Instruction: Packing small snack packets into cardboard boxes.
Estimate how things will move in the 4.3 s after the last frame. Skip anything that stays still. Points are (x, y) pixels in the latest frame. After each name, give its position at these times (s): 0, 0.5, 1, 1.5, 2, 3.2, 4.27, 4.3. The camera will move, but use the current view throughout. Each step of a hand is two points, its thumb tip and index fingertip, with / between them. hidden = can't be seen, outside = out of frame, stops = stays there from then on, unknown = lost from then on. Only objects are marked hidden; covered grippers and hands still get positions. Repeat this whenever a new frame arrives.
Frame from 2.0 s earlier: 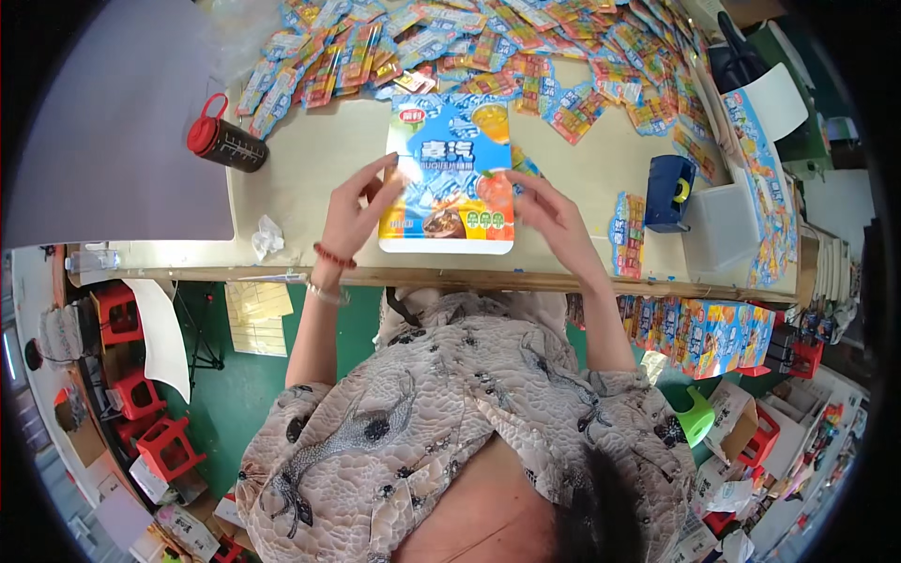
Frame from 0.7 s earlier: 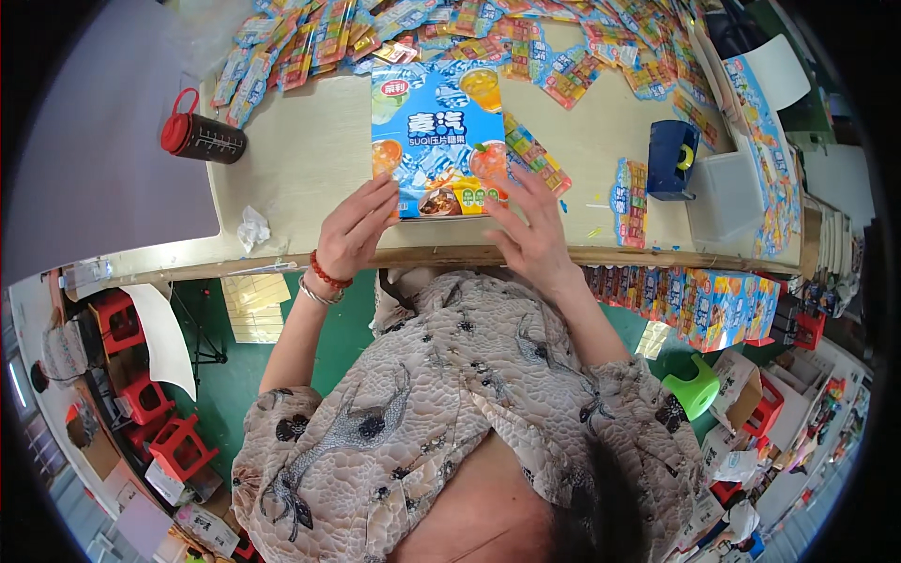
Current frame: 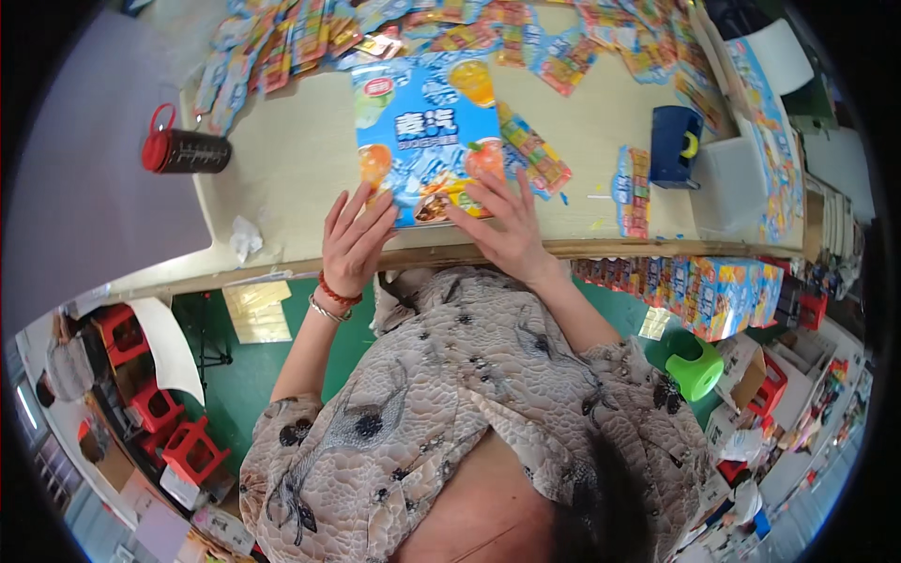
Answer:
blue printed candy box: (428, 139) (422, 133) (430, 128) (434, 135) (438, 139) (416, 132) (779, 296) (778, 294)
left hand: (390, 231)/(396, 207) (402, 216)/(430, 200) (417, 213)/(441, 196) (436, 217)/(448, 191) (437, 227)/(469, 199) (361, 175)/(354, 155) (486, 214)/(493, 173) (491, 213)/(497, 173)
right hand: (474, 221)/(449, 209) (610, 188)/(626, 177) (696, 178)/(688, 181) (650, 196)/(641, 202) (473, 226)/(465, 238) (472, 135)/(479, 141) (784, 314)/(782, 309) (782, 309)/(779, 304)

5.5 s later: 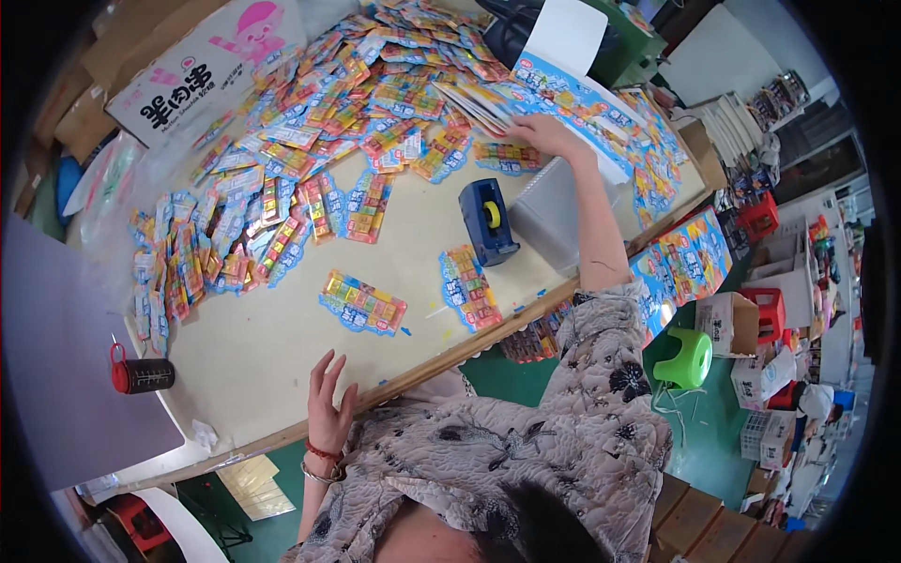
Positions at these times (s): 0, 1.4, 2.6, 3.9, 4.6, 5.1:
blue candy box with white interior: (570, 106) (256, 134) (302, 316) (254, 342) (252, 345) (250, 348)
left hand: (353, 390)/(344, 358) (294, 255)/(261, 244) (217, 383)/(212, 366) (292, 402)/(284, 349) unknown
right hand: (507, 136)/(514, 123) (345, 147)/(308, 142) (320, 253)/(315, 244) (561, 219)/(566, 220) (568, 209)/(569, 206) (563, 212)/(566, 211)

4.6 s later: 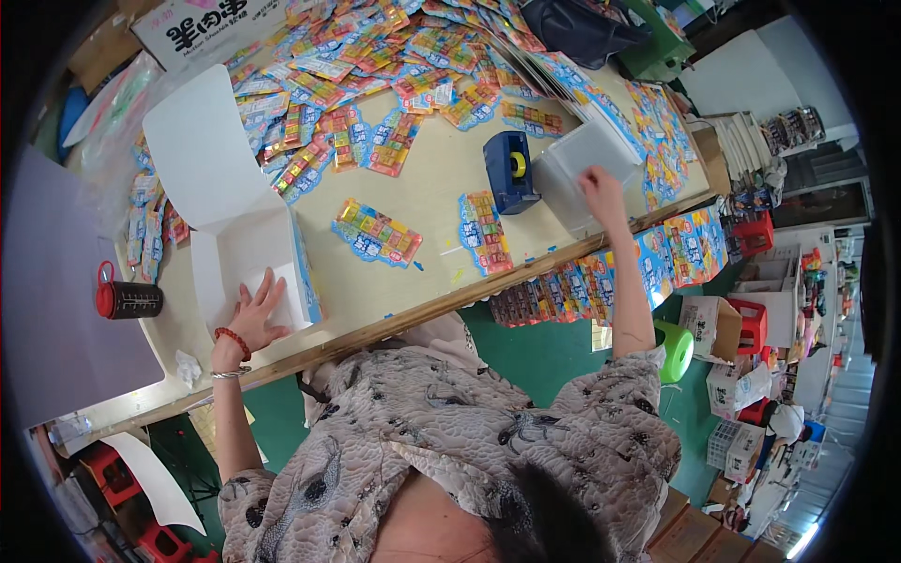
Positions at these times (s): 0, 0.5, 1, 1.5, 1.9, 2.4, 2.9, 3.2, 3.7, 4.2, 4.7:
blue candy box with white interior: (252, 270) (251, 271) (257, 272) (257, 272) (257, 272) (260, 271) (230, 282) (210, 318) stops
clear ribbed plastic tray: (586, 172) (586, 168) (584, 164) (730, 135) (467, 59) (259, 254) (241, 278) (224, 322) stops
heap of colorful candy packets: (369, 68) (369, 68) (369, 68) (369, 68) (369, 68) (369, 68) (369, 68) (335, 73) (358, 55) (382, 75) (384, 81)
right hand: (585, 177)/(586, 175) (580, 179)/(583, 179) (580, 178)/(579, 177) (755, 161)/(760, 160) (608, 124)/(610, 112) (252, 197)/(242, 191) (326, 131)/(325, 105) (411, 83)/(437, 56) (426, 18)/(451, 14) outside (472, 5)/outside

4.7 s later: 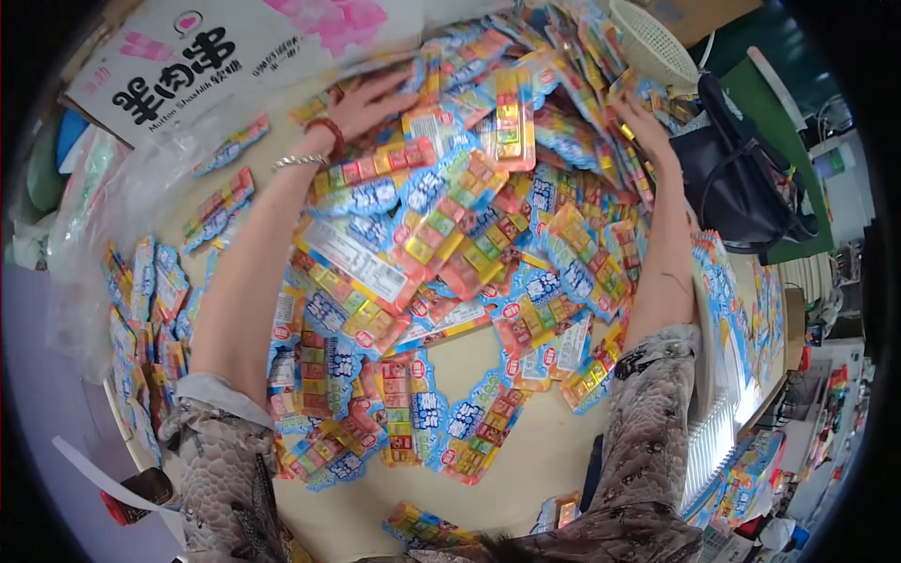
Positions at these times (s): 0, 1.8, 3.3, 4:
stack of colorful candy packets: hidden hidden (374, 544) outside
heap of colorful candy packets: (472, 218) outside outside outside
left hand: (409, 102)/(403, 75) (386, 557)/(326, 541) (377, 556)/(352, 541) outside
right hand: (615, 103)/(630, 93) (563, 424)/(585, 375) (413, 540)/(386, 547) (406, 557)/(400, 549)

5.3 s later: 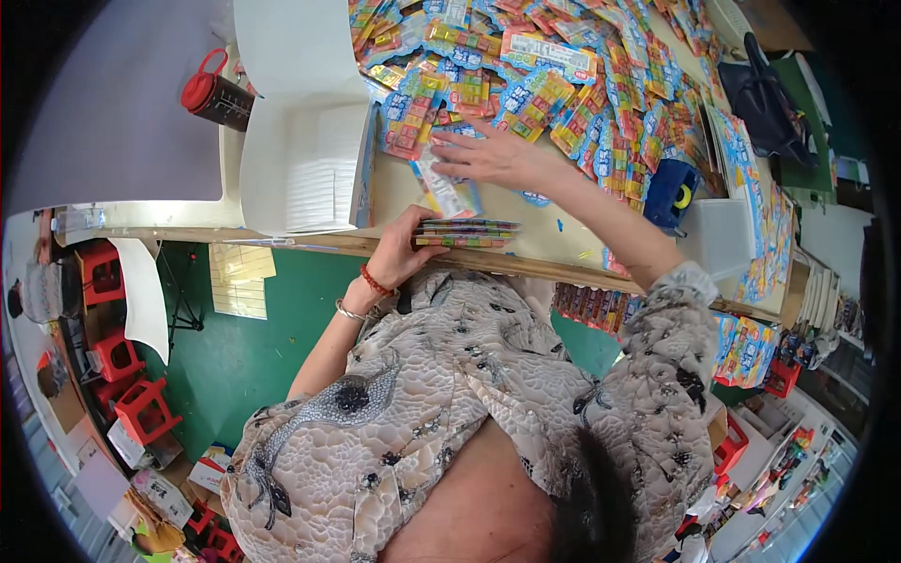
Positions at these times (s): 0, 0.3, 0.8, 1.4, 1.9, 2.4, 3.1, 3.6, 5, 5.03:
stack of colorful candy packets: (465, 234) (456, 224) (463, 227) (460, 217) (483, 222) (478, 229) (476, 231) (471, 220) stops
left hand: (444, 250)/(437, 220) (439, 244)/(419, 207) (445, 249)/(422, 198) (451, 240)/(426, 196) (458, 244)/(457, 196) (456, 246)/(456, 203) (453, 252)/(446, 196) (460, 245)/(416, 171) (458, 255)/(449, 191) (458, 256)/(449, 191)
right hand: (472, 165)/(436, 161) (466, 189)/(467, 180) (443, 162)/(435, 148) (486, 192)/(482, 182) (566, 153)/(552, 108) (518, 176)/(551, 136) (458, 143)/(449, 122) (502, 195)/(498, 186) (529, 93)/(511, 87) (534, 98)/(515, 93)

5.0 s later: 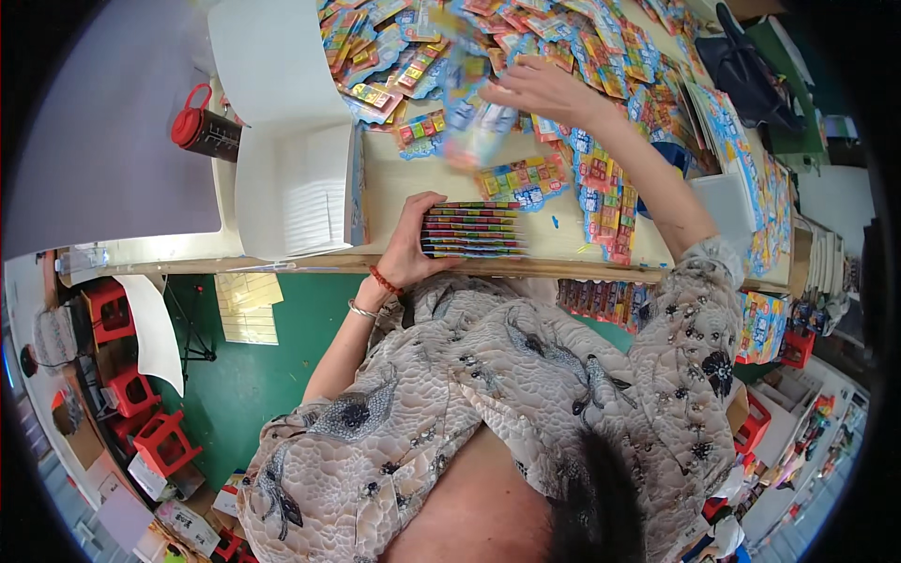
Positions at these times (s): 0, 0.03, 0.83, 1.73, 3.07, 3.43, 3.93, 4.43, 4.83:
stack of colorful candy packets: (470, 229) (471, 229) (476, 224) (488, 224) (483, 208) stops
left hand: (459, 262)/(444, 199) (458, 262)/(444, 199) (458, 256)/(452, 187) (467, 258)/(461, 190) (467, 250)/(428, 153) (460, 251)/(425, 156) stops
right hand: (515, 94)/(495, 90) (519, 99)/(500, 96) (455, 158)/(435, 135) (515, 170)/(514, 151) (569, 207)/(543, 168) (560, 200)/(539, 164) (543, 205)/(531, 173) (535, 200)/(529, 176) (535, 197)/(531, 176)

